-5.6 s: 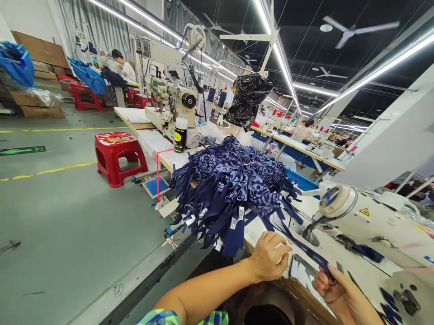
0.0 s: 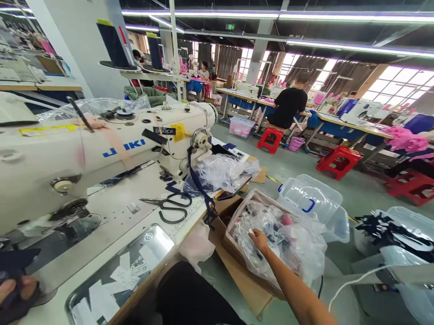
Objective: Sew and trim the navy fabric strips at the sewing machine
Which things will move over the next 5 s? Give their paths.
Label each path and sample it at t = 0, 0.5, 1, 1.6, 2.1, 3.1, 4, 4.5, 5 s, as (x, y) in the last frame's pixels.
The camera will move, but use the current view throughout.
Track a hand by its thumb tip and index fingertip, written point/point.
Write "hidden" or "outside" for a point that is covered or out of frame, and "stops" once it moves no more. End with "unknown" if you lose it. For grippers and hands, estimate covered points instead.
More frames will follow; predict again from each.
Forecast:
navy fabric strip: hidden hidden hidden outside outside outside outside (66, 276) (69, 279)
small white label: (252, 235) (271, 240) (262, 234) (87, 314) outside outside hidden hidden hidden
right hand: (247, 229)/(248, 233) (265, 236)/(268, 243) (260, 232)/(261, 239) (71, 297)/(111, 293) outside outside (91, 260)/(90, 251) (119, 191)/(121, 190) unknown

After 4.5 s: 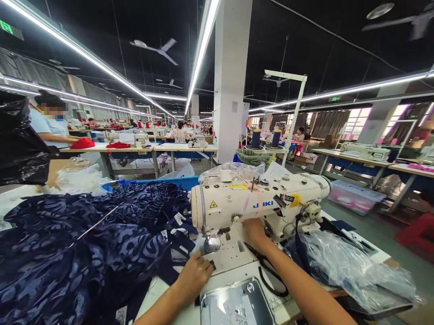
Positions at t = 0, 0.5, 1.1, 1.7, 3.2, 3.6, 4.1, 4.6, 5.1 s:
navy fabric strip: (210, 265) (210, 269) (196, 286) (212, 261) (211, 267) stops
short narrow navy strap: hidden hidden (224, 254) (220, 255) (216, 263) (221, 260) (221, 262) (218, 262) (206, 291)
left hand: (211, 264)/(207, 276) (210, 272)/(206, 280) (190, 289)/(195, 292) (213, 268)/(210, 276) (205, 270)/(204, 278) (210, 269)/(208, 279) (209, 274)/(209, 280) (211, 274)/(209, 280) (204, 279)/(208, 274)

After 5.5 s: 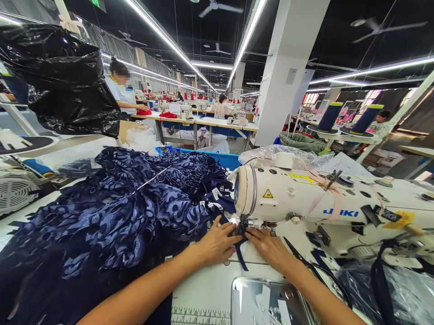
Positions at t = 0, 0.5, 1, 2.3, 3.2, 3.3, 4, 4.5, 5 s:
left hand: (236, 249)/(243, 238) (239, 246)/(244, 238) (240, 245)/(244, 237) (222, 224)/(229, 223) (231, 227)/(233, 229) (229, 225)/(231, 229) (230, 222)/(231, 225) (233, 229)/(237, 230) (238, 233)/(240, 231)
right hand: (259, 242)/(245, 235) (257, 240)/(244, 232) (256, 239)/(244, 230) (249, 243)/(241, 237) (251, 241)/(242, 235) stops

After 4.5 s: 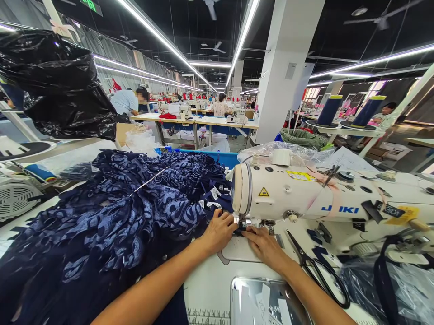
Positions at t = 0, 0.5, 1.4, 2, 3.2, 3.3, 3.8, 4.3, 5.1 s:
left hand: (232, 228)/(236, 229) (237, 232)/(239, 230) (232, 241)/(241, 238) (228, 241)/(241, 237) (230, 227)/(235, 221) (231, 227)/(235, 222) (231, 227)/(235, 224) (232, 226)/(236, 221) (230, 219)/(235, 216)
right hand: (252, 240)/(240, 234) (252, 239)/(240, 234) (252, 241)/(241, 238) (252, 240)/(241, 235) (258, 245)/(251, 240) (262, 247)/(252, 243) (256, 244)/(252, 249) (255, 243)/(249, 247) (262, 233)/(251, 228)

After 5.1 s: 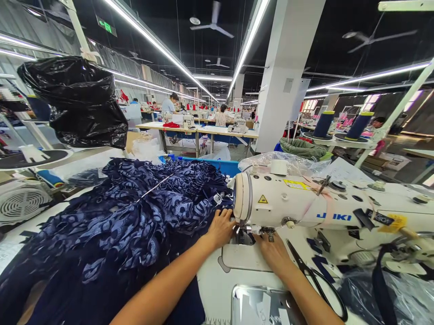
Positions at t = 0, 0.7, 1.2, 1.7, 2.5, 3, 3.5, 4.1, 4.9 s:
navy fabric strip: (237, 230) (219, 216) (224, 240) (208, 243) (206, 247) (231, 305) outside (220, 322) (243, 264)
small white label: hidden hidden (231, 255) (205, 273) (203, 280) hidden hidden hidden hidden
left hand: (232, 226)/(236, 223) (218, 222)/(217, 227) (224, 256)/(223, 263) (204, 248)/(209, 262) (200, 255)/(207, 268) (212, 296)/(219, 296) (206, 277)/(221, 277) (206, 281)/(220, 278) (226, 265)/(231, 260)
right hand: (263, 241)/(252, 236) (278, 248)/(276, 247) (235, 248)/(238, 256) (265, 248)/(265, 248) (266, 245)/(261, 244) (229, 285)/(229, 318) outside outside (263, 252)/(263, 255)

